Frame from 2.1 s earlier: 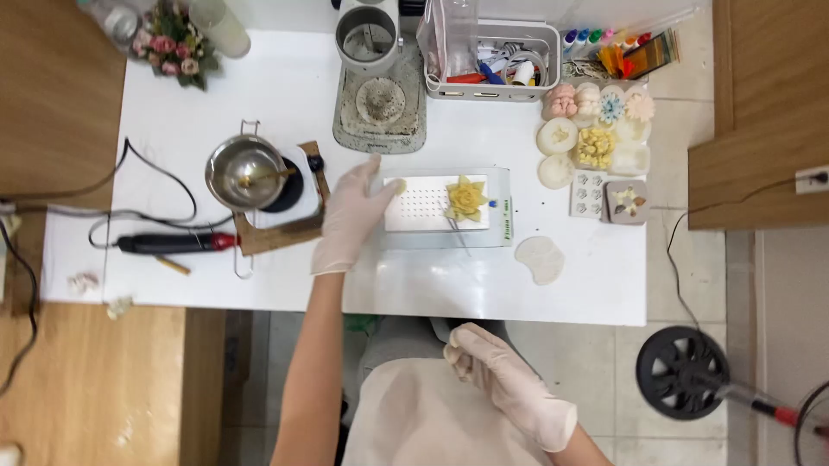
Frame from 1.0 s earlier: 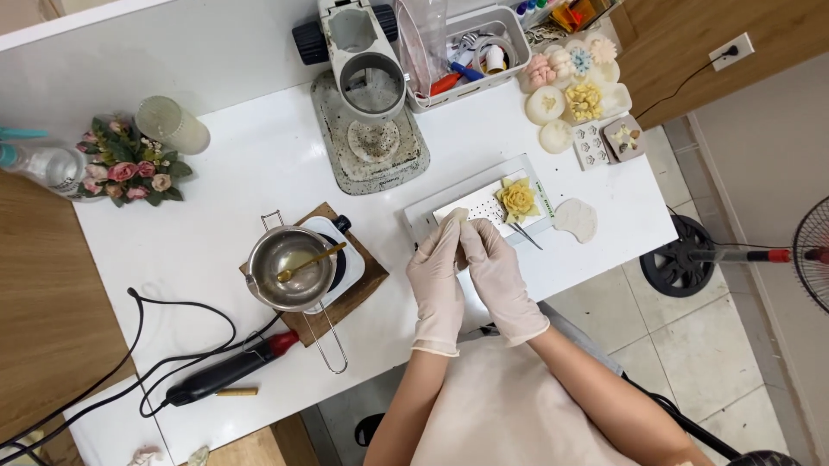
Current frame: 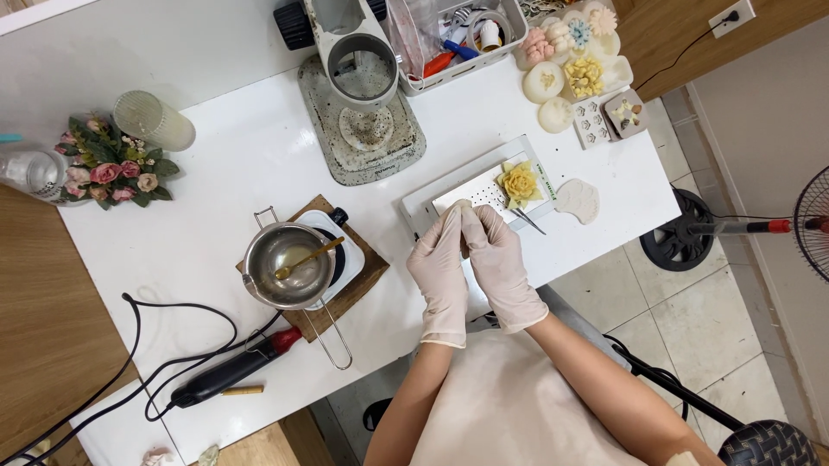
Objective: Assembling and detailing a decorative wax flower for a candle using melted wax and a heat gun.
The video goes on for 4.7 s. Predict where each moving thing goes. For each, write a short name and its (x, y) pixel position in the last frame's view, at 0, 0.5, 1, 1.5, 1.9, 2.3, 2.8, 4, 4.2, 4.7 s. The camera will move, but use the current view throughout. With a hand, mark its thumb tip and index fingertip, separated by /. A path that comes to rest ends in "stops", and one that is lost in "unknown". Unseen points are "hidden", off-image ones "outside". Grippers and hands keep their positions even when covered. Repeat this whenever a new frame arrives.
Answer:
small pale wax piece: (462, 206) (464, 207) (463, 202) (469, 195) (470, 203) (460, 206) (449, 243) (288, 251) (295, 246) hidden
left hand: (452, 220)/(451, 208) (452, 220)/(452, 210) (449, 215)/(448, 205) (455, 210)/(451, 200) (454, 208)/(451, 199) (450, 218)/(450, 209) (442, 260)/(444, 247) (287, 259)/(280, 248) (277, 250)/(271, 238) (288, 255)/(287, 243)
right hand: (465, 214)/(461, 233) (466, 217)/(462, 232) (471, 211)/(462, 229) (473, 204)/(470, 222) (487, 197)/(477, 220) (470, 216)/(461, 228) (453, 251)/(444, 261) (301, 246)/(312, 250) (300, 231)/(303, 224) (480, 252)/(473, 232)

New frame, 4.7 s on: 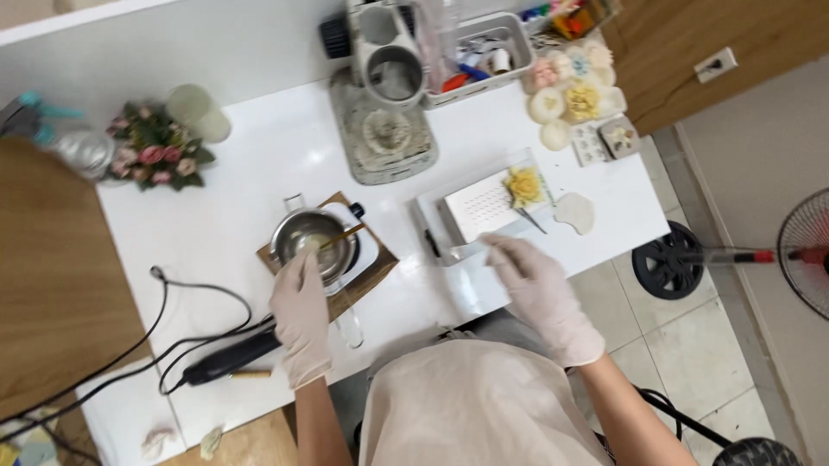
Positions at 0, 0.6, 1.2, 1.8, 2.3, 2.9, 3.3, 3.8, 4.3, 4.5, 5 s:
flat white silicone leaf mold: (574, 212) (574, 212) (595, 210) (487, 222) (483, 219) (489, 211) stops
metal tweezers: (531, 220) (531, 220) (531, 220) (531, 220) (530, 223) (528, 226) (518, 228) (576, 224) (566, 216) hidden hidden
left hand: (312, 256)/(310, 246) (416, 264)/(408, 250) (500, 263)/(489, 250) (469, 253)/(459, 241) (466, 256)/(452, 241) (467, 256)/(458, 242) (469, 256)/(457, 245) (468, 252)/(448, 240) (470, 255)/(450, 239) stops
right hand: (491, 258)/(484, 240) (560, 220)/(595, 185) (595, 211)/(601, 203) (501, 228)/(487, 221) (501, 240)/(508, 206) (539, 240)/(542, 233) (540, 247)/(540, 237) (580, 243)/(582, 240) (572, 221)/(583, 214) (569, 195)/(584, 177) (525, 199)/(534, 157)

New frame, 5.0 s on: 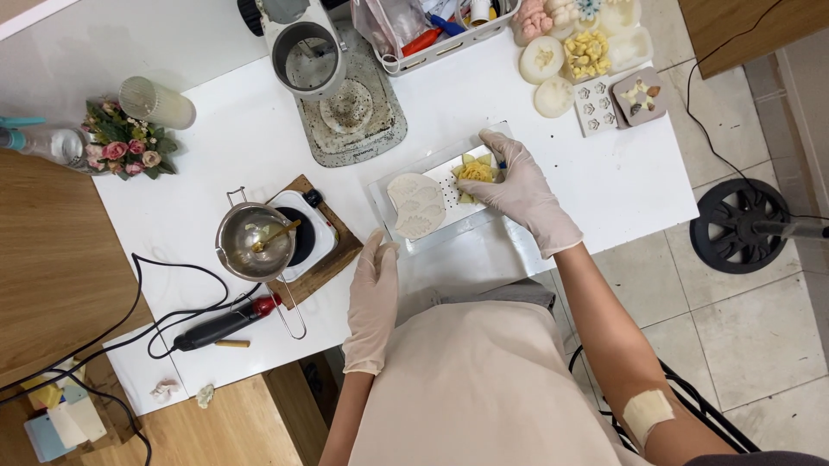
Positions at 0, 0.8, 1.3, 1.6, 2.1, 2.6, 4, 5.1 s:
yellow wax flower: (474, 173) (506, 166) (506, 163) (482, 165) (622, 202) (540, 194) (447, 194) (580, 210)
left hand: (389, 253)/(379, 232) (386, 252)/(376, 231) (383, 248)/(371, 220) (399, 236)/(394, 206) (392, 246)/(389, 218) (395, 249)/(391, 218) (405, 219)/(416, 188) (400, 224)/(408, 198)
right hand: (463, 187)/(485, 135) (506, 160)/(509, 147) (527, 155)/(512, 151) (502, 154)/(474, 152) (611, 179)/(585, 158) (583, 161)/(542, 156) (477, 182)/(460, 175) (564, 194)/(530, 181)

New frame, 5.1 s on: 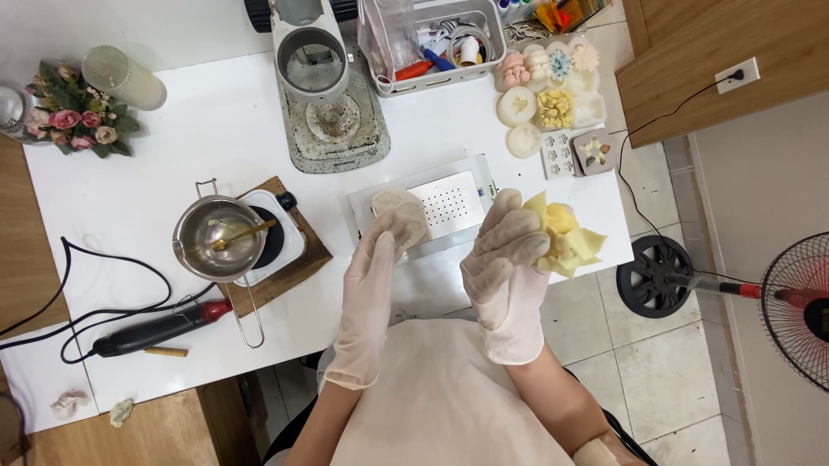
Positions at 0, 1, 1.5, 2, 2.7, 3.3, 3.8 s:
yellow wax flower: (562, 236) (512, 215) (467, 201) (463, 201) (457, 198) (452, 195) (476, 191)
left hand: (385, 238)/(393, 215) (388, 241)/(397, 217) (382, 249)/(389, 226) (367, 262)/(375, 236) (364, 266)/(374, 246) (314, 280)/(322, 258) (188, 296)/(194, 313)
right hand: (547, 221)/(523, 206) (539, 196)/(483, 172) (469, 197)/(466, 180) (460, 199)/(469, 184) (453, 197)/(457, 183) (451, 188)/(456, 168) (294, 239)/(297, 199)

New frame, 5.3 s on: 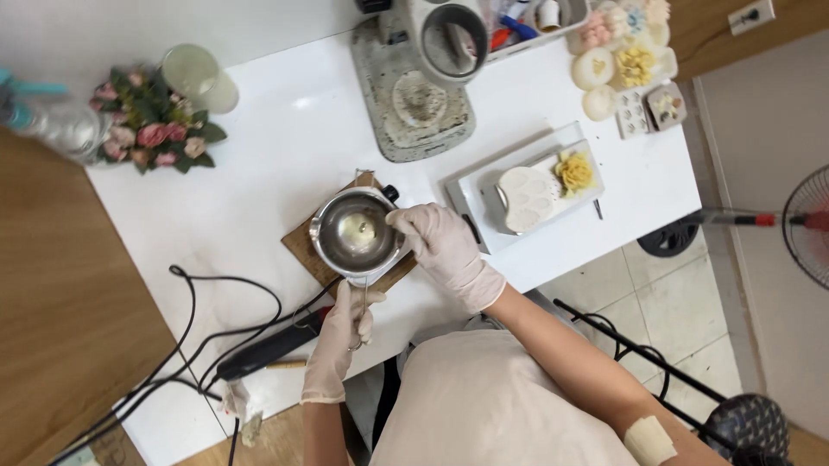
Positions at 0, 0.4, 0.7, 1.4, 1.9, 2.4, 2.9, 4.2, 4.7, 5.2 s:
black and red heat gun: (275, 346) (275, 346) (275, 346) (275, 346) (275, 346) (275, 346) (275, 346) (275, 346) (295, 339) (281, 335)
steel melting pot with wire handle: (358, 232) (367, 227) (367, 226) (349, 235) (375, 222) (404, 230) (388, 238) (375, 251) (381, 284) (381, 284)
small gold spoon: (381, 229) (390, 223) (401, 227) (469, 237) (499, 234) (490, 228) (420, 255) (402, 269) (425, 323) (425, 323)
left hand: (346, 280)/(383, 302) (344, 275)/(382, 300) (340, 278)/(379, 301) (324, 301)/(347, 297) (341, 303)/(350, 297) (369, 282)/(403, 279) (375, 273)/(413, 288) (376, 276)/(414, 293) (289, 361)/(262, 341) (297, 341)/(266, 333)
right hand: (404, 230)/(395, 220) (397, 230)/(393, 235) (396, 243)/(388, 235) (440, 259)/(426, 250) (458, 256)/(443, 247) (468, 213)/(449, 211) (417, 211)/(405, 210) (406, 220)/(392, 213) (416, 223)/(414, 191) (449, 242)/(451, 188)

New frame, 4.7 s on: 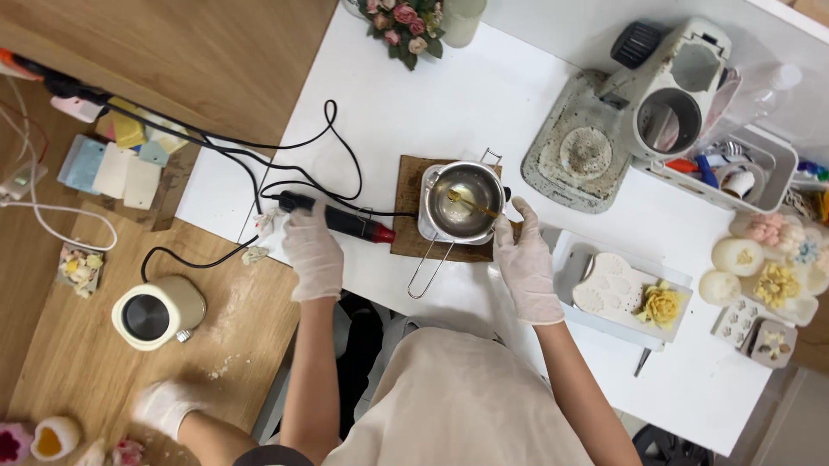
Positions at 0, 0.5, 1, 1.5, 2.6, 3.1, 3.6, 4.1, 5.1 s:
black and red heat gun: (337, 220) (331, 209) (325, 183) (486, 260) (481, 268) (478, 265) (481, 260) (486, 251) (496, 246)
left hand: (317, 231)/(314, 201) (334, 226)/(322, 199) (341, 189)/(339, 182) (482, 229)/(459, 247) (444, 275)/(425, 273) (441, 282)/(408, 250) (394, 263)/(395, 249) (392, 260)/(389, 238) (388, 259)/(387, 240)
right hand: (500, 221)/(519, 200) (514, 252)/(552, 218) (457, 271)/(466, 217) (482, 322)/(473, 245) (521, 292)/(487, 241) (505, 259)/(486, 231) (504, 265)/(493, 232) (500, 257)/(493, 223) (508, 249)/(501, 217)

